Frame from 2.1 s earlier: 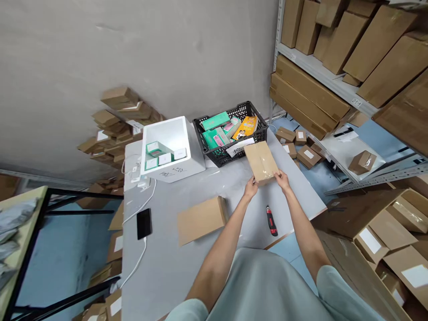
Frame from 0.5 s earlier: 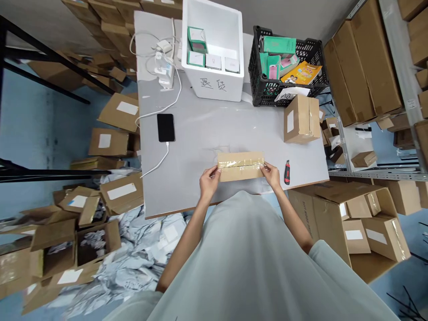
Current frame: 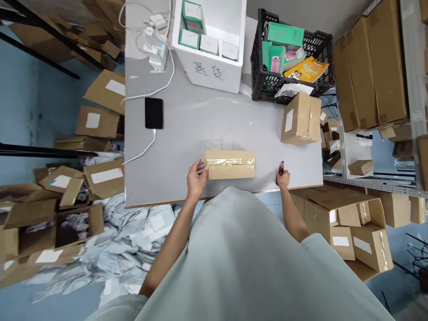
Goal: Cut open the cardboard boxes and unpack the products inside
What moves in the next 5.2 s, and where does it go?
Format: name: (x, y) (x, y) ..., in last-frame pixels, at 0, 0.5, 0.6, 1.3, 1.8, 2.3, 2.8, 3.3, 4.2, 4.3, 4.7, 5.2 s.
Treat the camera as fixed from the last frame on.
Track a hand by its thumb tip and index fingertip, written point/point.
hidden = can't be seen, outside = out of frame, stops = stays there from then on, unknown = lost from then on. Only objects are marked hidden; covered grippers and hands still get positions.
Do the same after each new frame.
narrow taped cardboard box: (230, 164) (229, 164) (227, 164) (226, 164) (225, 164) (226, 163) (235, 164) (238, 163) (241, 163) (251, 159) (235, 153) (234, 154)
red and black utility knife: (282, 169) (254, 154) (236, 158) (219, 168) (214, 166) (209, 165) (222, 165) (292, 164) (272, 169) (276, 167) (260, 163) (230, 165)
left hand: (207, 167)/(202, 159) (213, 169)/(210, 159) (213, 170)/(210, 159) (213, 170)/(212, 158) (214, 171)/(213, 159) (214, 170)/(213, 158) (219, 170)/(218, 159) (221, 169)/(217, 158) (256, 176)/(262, 148) (254, 175)/(257, 144) (230, 176)/(215, 139) (216, 149)/(216, 143)
right hand: (277, 173)/(282, 171) (252, 157)/(251, 154) (235, 161)/(235, 158) (216, 170)/(222, 168) (216, 167)/(220, 164) (216, 166)/(218, 165) (229, 167)/(229, 165) (285, 165)/(285, 165) (270, 161)/(267, 167) (274, 161)/(270, 166) (256, 162)/(253, 164) (228, 170)/(229, 155)

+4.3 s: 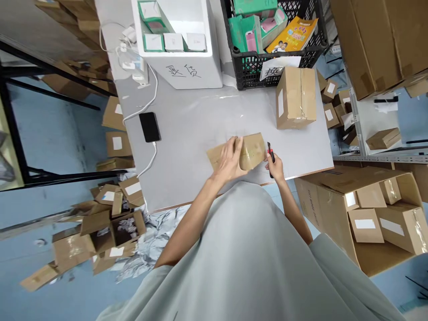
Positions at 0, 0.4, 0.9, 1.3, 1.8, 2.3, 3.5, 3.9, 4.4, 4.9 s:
narrow taped cardboard box: (238, 154) (223, 151) (222, 151) (222, 151) (223, 150) (227, 153) (230, 153) (229, 152) (226, 153) (225, 150)
red and black utility knife: (271, 158) (249, 157) (218, 164) (210, 163) (205, 162) (212, 171) (222, 177) (239, 167) (250, 160) (252, 155)
left hand: (248, 170)/(241, 137) (223, 175)/(200, 140) (201, 150)/(203, 144) (201, 151)/(204, 143) (202, 150)/(204, 143) (203, 151)/(206, 145) (212, 150)/(210, 146) (214, 161)/(204, 147) (213, 161)/(203, 146) (246, 153)/(245, 143)
right hand: (267, 152)/(265, 157) (243, 157)/(243, 159) (216, 169)/(215, 154) (208, 168)/(207, 154) (207, 169)/(208, 154) (218, 178)/(216, 164) (228, 190)/(224, 173) (238, 172)/(238, 158) (248, 163)/(251, 150) (251, 158)/(252, 147)

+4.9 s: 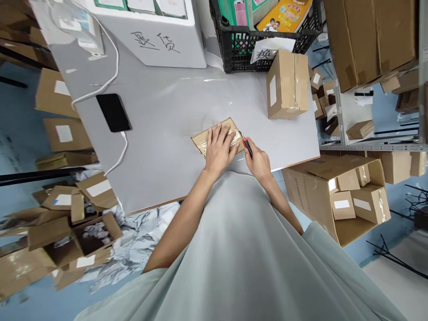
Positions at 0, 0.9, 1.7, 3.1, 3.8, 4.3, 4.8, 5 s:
narrow taped cardboard box: (218, 141) (216, 141) (221, 140) (210, 154) (211, 153) (212, 154) (223, 158) (233, 165)
red and black utility knife: (247, 146) (241, 136) (258, 153) (201, 160) (195, 161) (190, 163) (213, 161) (230, 165)
left hand: (241, 144)/(239, 133) (240, 147)/(239, 132) (247, 153)/(240, 132) (194, 169)/(194, 170) (194, 169)/(196, 170) (194, 170)/(196, 171) (203, 170)/(205, 169) (212, 171)/(215, 170)
right hand: (247, 149)/(246, 137) (242, 143)/(244, 132) (257, 159)/(257, 148) (204, 162)/(208, 160) (197, 159)/(204, 158) (191, 163)/(195, 161) (220, 162)/(222, 160) (239, 167)/(239, 167)

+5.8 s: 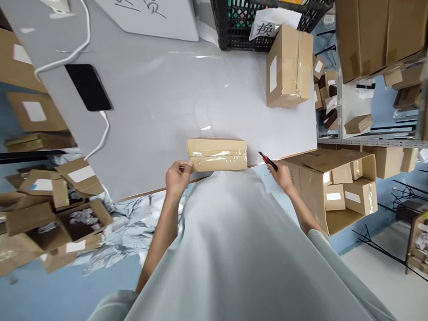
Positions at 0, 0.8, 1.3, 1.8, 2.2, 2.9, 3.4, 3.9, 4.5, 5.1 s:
narrow taped cardboard box: (217, 154) (215, 152) (219, 155) (217, 154) (216, 155) (220, 155) (222, 156) (242, 140) (232, 140) (230, 141)
red and black utility knife: (270, 162) (247, 144) (254, 148) (243, 152) (237, 151) (254, 147) (280, 147) (277, 145) (236, 150) (221, 157)
left hand: (191, 164)/(190, 165) (230, 151)/(232, 134) (228, 154)/(225, 137) (223, 154)/(220, 139) (219, 157)/(215, 142) (222, 157)/(218, 142) (243, 167)/(235, 139) (241, 164)/(224, 125) (207, 136)/(206, 132) (208, 138)/(208, 135)
right hand: (269, 165)/(268, 164) (245, 151)/(244, 146) (253, 150)/(249, 147) (249, 153)/(245, 149) (244, 151)/(240, 150) (263, 145)/(257, 146) (279, 150)/(277, 145) (275, 148)/(272, 142) (233, 157)/(234, 143) (224, 163)/(219, 149)

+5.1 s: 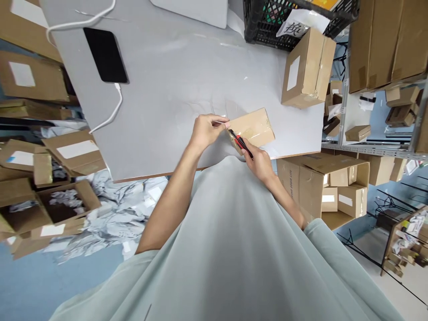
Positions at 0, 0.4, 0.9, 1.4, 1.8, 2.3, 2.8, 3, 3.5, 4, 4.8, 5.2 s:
narrow taped cardboard box: (251, 131) (250, 130) (250, 132) (249, 128) (241, 128) (236, 127) (235, 128) (234, 128) (236, 131) (238, 133) (240, 132) (215, 136)
red and black utility knife: (241, 144) (233, 139) (244, 159) (284, 127) (272, 132) (268, 136) (263, 140) (262, 139) (260, 140) (265, 160) (279, 140) (279, 143)
left hand: (231, 125)/(230, 122) (229, 124)/(230, 123) (227, 124)/(230, 123) (226, 119)/(227, 117) (248, 129)/(244, 120) (255, 135)/(254, 123) (257, 134)/(256, 122) (257, 134)/(257, 122) (259, 133)/(258, 127) (259, 140)/(259, 127) (260, 146)/(262, 111) (195, 156)/(183, 129)
right hand: (244, 150)/(240, 137) (238, 156)/(235, 136) (254, 174)/(247, 158) (279, 135)/(277, 130) (265, 137)/(262, 136) (261, 144)/(261, 132) (260, 146)/(262, 134) (258, 144)/(264, 134) (257, 148)/(265, 138) (263, 170)/(267, 158) (275, 148)/(280, 143) (245, 133)/(241, 129)

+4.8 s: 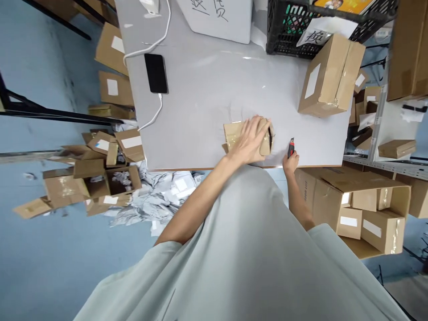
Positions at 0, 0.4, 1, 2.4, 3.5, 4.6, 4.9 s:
narrow taped cardboard box: (247, 139) (227, 140) (238, 128) (237, 131) (238, 135) (252, 129) (252, 129)
shiny flat product package: hidden hidden (234, 132) (234, 132) (245, 126) (201, 132) (203, 132)
left hand: (266, 154)/(270, 120) (206, 158)/(198, 133) unknown
right hand: (288, 156)/(294, 152) (255, 139)/(253, 136) (261, 132)/(269, 121) (250, 137)/(259, 118) (257, 138)/(260, 127) (218, 135)/(221, 137) (222, 137)/(225, 137)

